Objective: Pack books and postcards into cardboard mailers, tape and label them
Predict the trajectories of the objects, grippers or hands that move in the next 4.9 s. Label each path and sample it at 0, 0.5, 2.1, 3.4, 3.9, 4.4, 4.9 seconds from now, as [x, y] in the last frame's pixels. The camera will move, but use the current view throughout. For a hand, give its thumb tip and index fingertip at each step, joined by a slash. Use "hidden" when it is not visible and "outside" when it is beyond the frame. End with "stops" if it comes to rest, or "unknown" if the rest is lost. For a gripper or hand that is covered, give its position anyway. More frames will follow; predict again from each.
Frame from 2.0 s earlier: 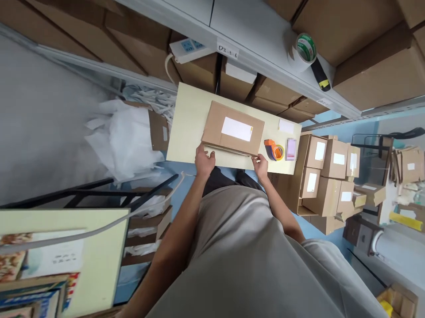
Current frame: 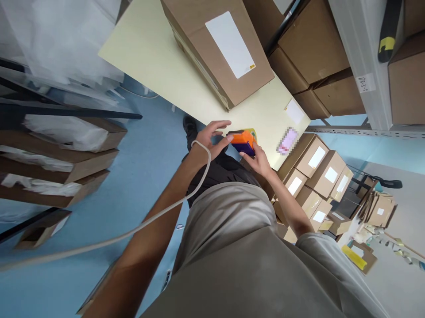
brown cardboard mailer box: [219, 46] [219, 46] [219, 46] [231, 64] [232, 62] [232, 60] [201, 43]
orange and blue tape dispenser: [243, 141] [242, 147] [253, 135] [251, 153] [268, 104] [257, 112] [231, 118]
left hand: [233, 137]/[230, 123] [230, 141]/[227, 138] unknown
right hand: [238, 152]/[244, 150] [239, 160]/[242, 154] [247, 142]/[250, 140] [245, 160]/[246, 158] [266, 113]/[267, 109] [256, 117]/[255, 117] [233, 125]/[224, 120]

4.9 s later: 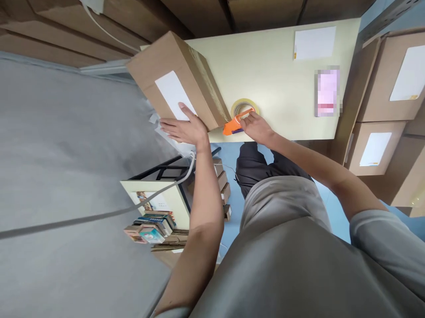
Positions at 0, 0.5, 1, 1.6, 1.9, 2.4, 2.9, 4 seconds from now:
brown cardboard mailer box: [178, 87] [180, 84] [196, 81] [200, 94] [207, 101] [197, 101] [202, 107] [203, 107]
orange and blue tape dispenser: [240, 119] [256, 97] [252, 107] [245, 126] [285, 110] [268, 100] [271, 83] [279, 32]
left hand: [180, 102]/[161, 111] [184, 98]/[163, 101] [190, 73]/[163, 61] [233, 77]/[202, 45] [241, 87]/[233, 73] [241, 115]/[230, 84] [240, 128]/[238, 103] [241, 131]/[239, 103]
right hand: [246, 125]/[239, 124] [261, 106]/[260, 104] [257, 117]/[251, 113] [249, 133]/[243, 132] [285, 118]/[278, 112] [273, 110]/[265, 104] unknown

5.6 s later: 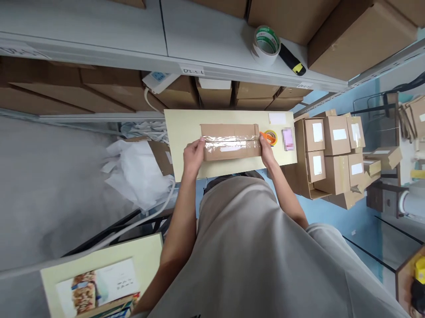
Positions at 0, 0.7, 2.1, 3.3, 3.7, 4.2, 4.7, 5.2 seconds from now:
brown cardboard mailer box: [230, 141] [228, 145] [223, 132] stops
orange and blue tape dispenser: [269, 139] [269, 139] [264, 123] [208, 38] stops
white shipping label with yellow corner: [277, 118] [277, 118] [277, 118] [277, 118] [277, 118] [275, 117] [270, 112] [262, 115]
left hand: [202, 136]/[205, 145] [216, 145]/[212, 139] [258, 133]/[260, 131] [266, 134]/[266, 132] [266, 129]/[261, 122] [268, 128]/[263, 119] [267, 105]/[260, 114] [260, 108]/[257, 116]
right hand: [260, 134]/[255, 132] [251, 141]/[247, 141] [265, 130]/[261, 127] [267, 113]/[260, 110] [282, 120]/[281, 121] [280, 119]/[279, 120] [271, 109]/[267, 118] [263, 113]/[264, 120]

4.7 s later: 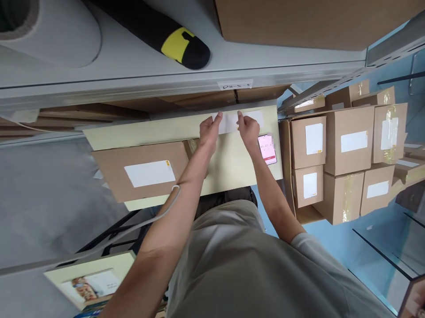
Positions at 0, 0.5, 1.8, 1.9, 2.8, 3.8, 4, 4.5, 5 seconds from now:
white shipping label with yellow corner: [228, 122] [223, 122] [119, 238] [105, 262] [22, 282] [161, 259] [166, 266] [186, 248] [189, 220]
second white shipping label: hidden hidden hidden hidden [161, 211] [211, 221] [214, 224] [227, 213] [246, 193]
left hand: [222, 109]/[217, 123] [217, 112]/[216, 124] [140, 207]/[136, 186] [136, 231]/[133, 196] [106, 215]/[89, 189] [188, 216]/[199, 210] [192, 216]/[200, 214] [206, 205]/[212, 203] [199, 193]/[196, 194]
right hand: [235, 112]/[234, 126] [235, 112]/[236, 124] [178, 214]/[195, 209] [160, 227]/[183, 220] [149, 255]/[179, 224] [192, 210]/[199, 208] [195, 216]/[203, 214] [206, 207]/[215, 201] [243, 189]/[251, 183]

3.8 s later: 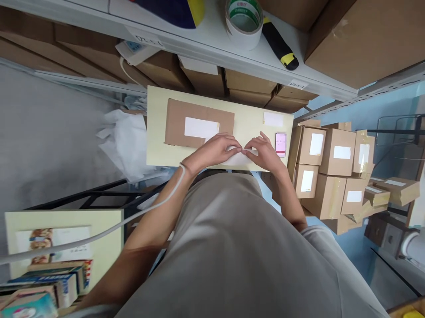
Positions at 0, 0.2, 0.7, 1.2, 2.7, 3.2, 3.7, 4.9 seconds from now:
white shipping label with yellow corner: [232, 160] [236, 161] [245, 157] [240, 152] [222, 147] [219, 125] [211, 119] [174, 118]
second white shipping label: [250, 162] [253, 162] [263, 158] [271, 156] [273, 119] stops
left hand: [242, 149]/[242, 153] [245, 149]/[244, 155] [255, 145]/[252, 152] [245, 142]/[237, 147] [221, 138]/[216, 141] [219, 146]/[217, 144] [224, 152]/[226, 151] [165, 139]/[173, 140]
right hand: [240, 150]/[242, 153] [245, 151]/[245, 156] [254, 147]/[254, 151] [271, 151]/[273, 153] [240, 146]/[235, 146] [232, 149]/[234, 127] [218, 162]/[235, 131] [165, 168]/[181, 137]

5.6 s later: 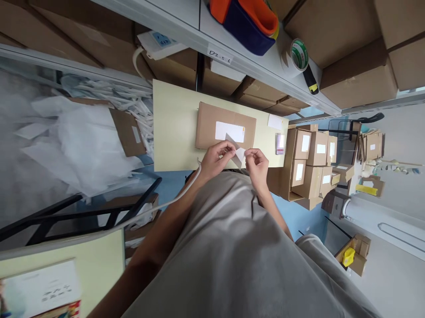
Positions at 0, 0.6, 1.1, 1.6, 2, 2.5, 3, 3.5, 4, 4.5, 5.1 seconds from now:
white shipping label with yellow corner: [235, 152] [239, 144] [246, 145] [264, 145] [266, 139] [258, 143] [259, 145] [257, 144] [254, 149] [250, 144] [238, 143]
white label backing paper: [232, 147] [119, 102] hidden hidden hidden hidden hidden hidden hidden hidden hidden
left hand: [236, 152]/[234, 154] [121, 105]/[123, 112] [174, 107]/[171, 110] [259, 143]/[251, 143] [265, 144]/[256, 145] [257, 150]/[247, 146] [260, 154]/[250, 151] [255, 153]/[242, 145] [252, 148]/[247, 149] [244, 151]/[236, 152] [228, 147]/[222, 148]
right hand: [245, 152]/[246, 156] [252, 151]/[253, 157] [257, 150]/[257, 155] [271, 146]/[269, 152] [258, 154]/[253, 156] [266, 148]/[261, 150] [265, 148]/[262, 151] [264, 147]/[261, 151] [265, 153]/[262, 151] [265, 145]/[261, 144] [250, 144]/[249, 149]

